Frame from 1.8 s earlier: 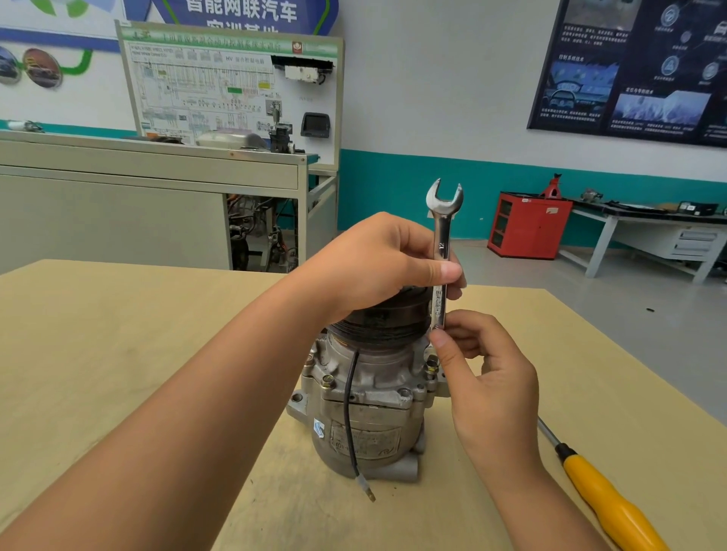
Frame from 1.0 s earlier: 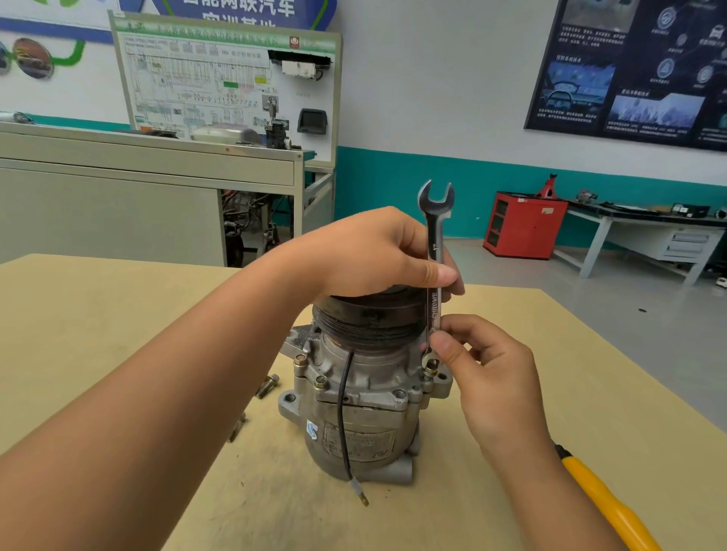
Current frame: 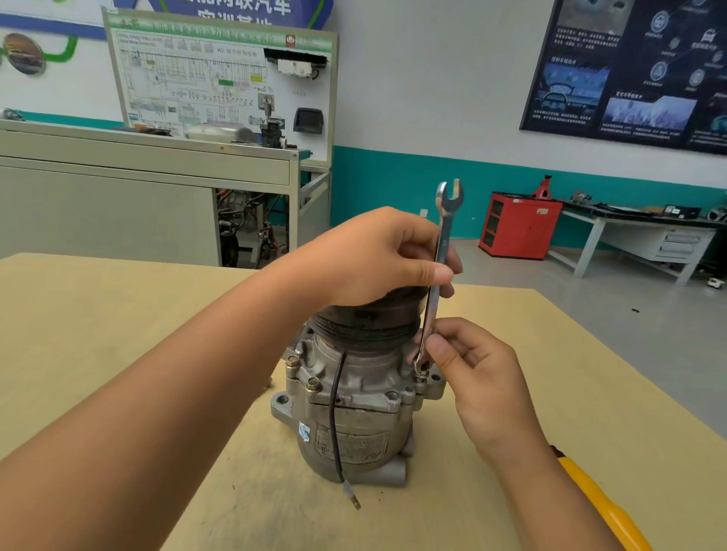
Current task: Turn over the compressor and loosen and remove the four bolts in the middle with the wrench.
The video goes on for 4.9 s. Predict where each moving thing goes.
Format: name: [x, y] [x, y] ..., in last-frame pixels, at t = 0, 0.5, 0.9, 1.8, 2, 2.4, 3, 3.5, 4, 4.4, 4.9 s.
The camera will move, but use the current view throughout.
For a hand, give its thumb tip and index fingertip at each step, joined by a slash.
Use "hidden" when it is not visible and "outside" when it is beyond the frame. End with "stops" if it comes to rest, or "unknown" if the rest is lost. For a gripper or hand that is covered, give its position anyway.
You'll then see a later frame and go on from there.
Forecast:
silver open-end wrench: [436, 278] [446, 277] [535, 264] [505, 275] [499, 273] [479, 280] [481, 281] [484, 282] [476, 306] [439, 346] [423, 261]
grey metal compressor with pulley: [358, 386] [358, 386] [358, 386] [358, 386] [358, 386] [358, 386] [358, 386] [358, 386] [358, 373] [364, 373] [370, 351]
hex flange bolt: [420, 375] [425, 370] [432, 363] [447, 346] [401, 345] [196, 423] [209, 431] [209, 436] [209, 436] hidden hidden
left hand: [452, 274]/[461, 271] [473, 289]/[443, 274] [415, 387]/[428, 382] [435, 343]/[442, 331] [378, 363]/[373, 327] [206, 420]/[213, 405] [224, 409]/[243, 401] [216, 406]/[233, 396] [335, 432]/[347, 310] [376, 424]/[338, 321] [375, 392]/[343, 315]
right hand: [418, 333]/[408, 343] [420, 339]/[415, 340] [481, 312]/[468, 317] [456, 319]/[455, 332] [451, 321]/[450, 337] [437, 329]/[434, 338] [439, 329]/[439, 345] [440, 328]/[438, 343] [432, 337]/[441, 323] [435, 326]/[431, 319] [415, 231]/[415, 237]

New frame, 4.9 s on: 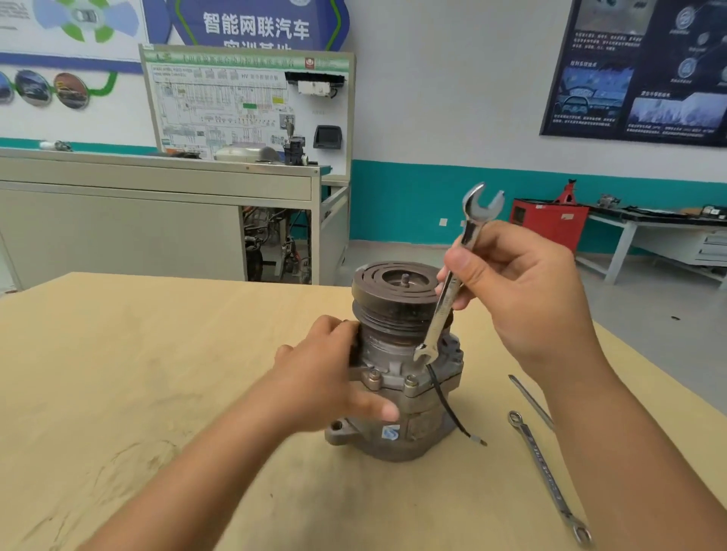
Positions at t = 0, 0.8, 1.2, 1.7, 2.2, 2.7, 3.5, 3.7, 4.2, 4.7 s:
silver open-end wrench: [453, 276] [418, 295] [413, 298] [402, 299] [408, 293] [405, 296] [398, 301] [395, 301] [404, 298] [399, 302]
left hand: [406, 404]/[372, 328] [439, 330]/[429, 322] [429, 335]/[417, 334] [421, 335]/[403, 340] [426, 326]/[409, 331] [423, 328]/[408, 337] [407, 326]/[391, 341] [406, 321]/[395, 335] [415, 319]/[405, 327] [412, 321]/[402, 331]
right hand: [445, 247]/[444, 253] [398, 277]/[416, 278] [390, 279]/[408, 281] [389, 271]/[380, 272] [402, 248]/[390, 253] [399, 249]/[384, 253] [379, 213]/[371, 254] [382, 197]/[364, 246] [397, 189]/[377, 242] [389, 187]/[371, 247]

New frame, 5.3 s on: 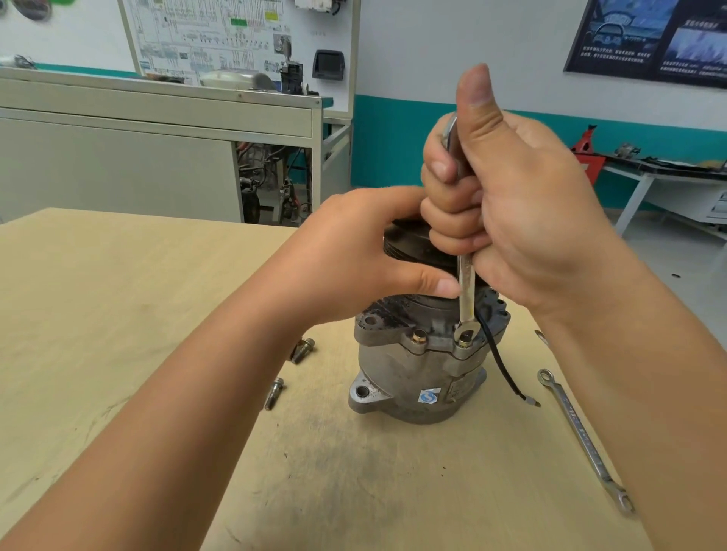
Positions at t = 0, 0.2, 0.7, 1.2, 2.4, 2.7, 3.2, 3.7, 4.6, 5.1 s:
silver open-end wrench: [463, 233] [466, 235] [475, 233] [484, 232] [525, 275] [534, 258] [533, 250] [534, 247] [533, 248] [521, 242]
left hand: [479, 295]/[457, 230] [471, 325]/[463, 215] [434, 360]/[414, 280] [471, 277]/[473, 194] [522, 257]/[528, 272] [550, 295]/[550, 280] [560, 284]/[542, 276] [553, 276]/[541, 274] [548, 277]/[541, 272] [530, 266]/[517, 281]
right hand: [459, 75]/[445, 174] [464, 75]/[451, 177] [494, 67]/[489, 179] [497, 66]/[509, 183] [545, 105]/[506, 154] [634, 77]/[573, 148] [648, 82]/[577, 149] [638, 85]/[565, 146] [652, 87]/[594, 148] [623, 77]/[548, 162]

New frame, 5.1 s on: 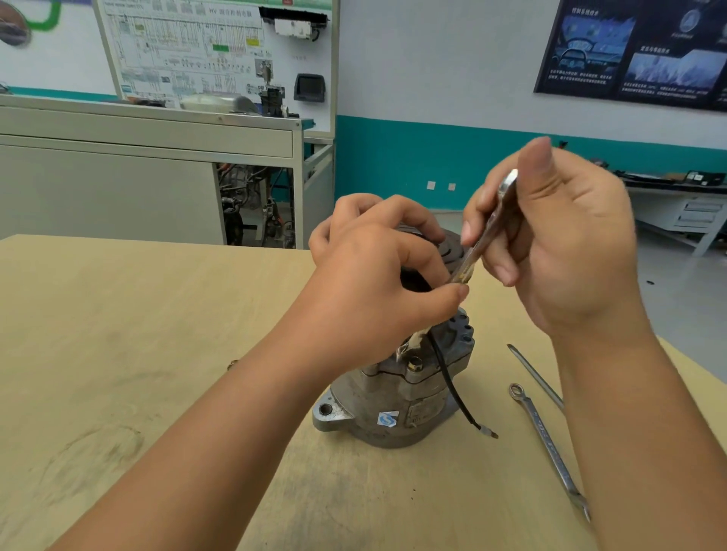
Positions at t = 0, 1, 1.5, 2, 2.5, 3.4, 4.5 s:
silver open-end wrench: [463, 268] [460, 260] [458, 261] [447, 254] [433, 253] [427, 262] [456, 260]
left hand: [477, 289]/[463, 305] [479, 282]/[467, 286] [458, 264]/[463, 274] [455, 270]/[460, 267] [442, 273]/[449, 256] [438, 289]/[429, 283] [460, 280]/[463, 273]
right hand: [536, 120]/[480, 194] [463, 171]/[456, 205] [475, 178]/[451, 207] [432, 186]/[427, 174] [418, 181]/[411, 173] [406, 169]/[405, 241] [464, 183]/[439, 231]

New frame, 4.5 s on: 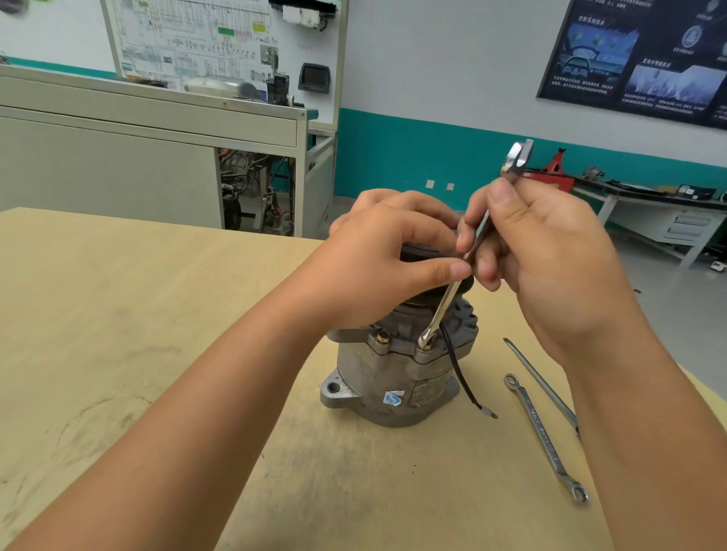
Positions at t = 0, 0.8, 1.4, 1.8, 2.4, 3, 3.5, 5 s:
silver open-end wrench: [474, 248] [457, 240] [444, 243] [455, 262] [486, 259] [480, 251] [464, 245] [458, 249]
left hand: [476, 267]/[481, 260] [474, 260]/[449, 225] [464, 265]/[446, 277] [486, 288]/[472, 281] [519, 273]/[512, 256] [509, 264]/[471, 273] [479, 247]/[462, 246] [480, 273]/[479, 282]
right hand: [486, 176]/[461, 220] [445, 186]/[418, 194] [431, 185]/[421, 189] [453, 187]/[442, 238] [486, 170]/[485, 233] [476, 179]/[483, 186] [455, 194]/[463, 190] [454, 161]/[446, 232]

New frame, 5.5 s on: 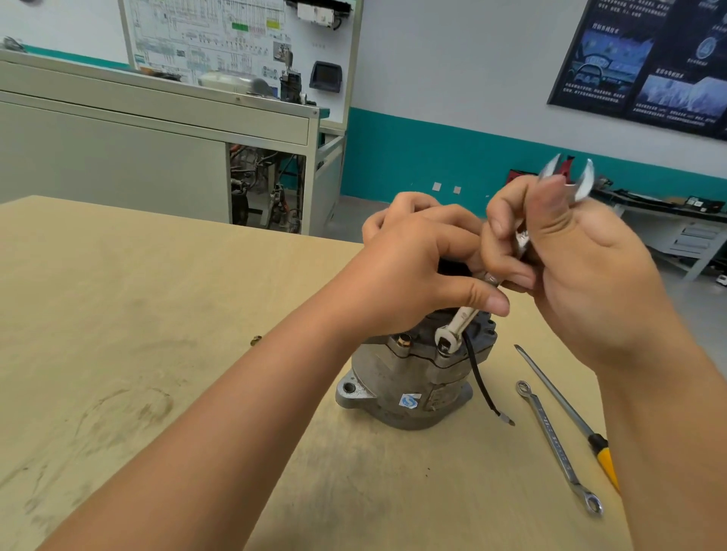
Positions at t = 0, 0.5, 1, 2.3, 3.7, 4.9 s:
silver open-end wrench: [508, 261] [531, 252] [512, 260] [490, 250] [487, 250] [468, 254]
left hand: [519, 305]/[498, 278] [538, 289]/[511, 274] [518, 291]/[498, 280] [506, 269]/[494, 239] [508, 281]/[472, 281] [483, 285]/[460, 273]
right hand: [548, 167]/[492, 238] [577, 143]/[528, 213] [554, 163]/[508, 230] [485, 193]/[483, 204] [475, 158]/[483, 190] [460, 155]/[455, 190]

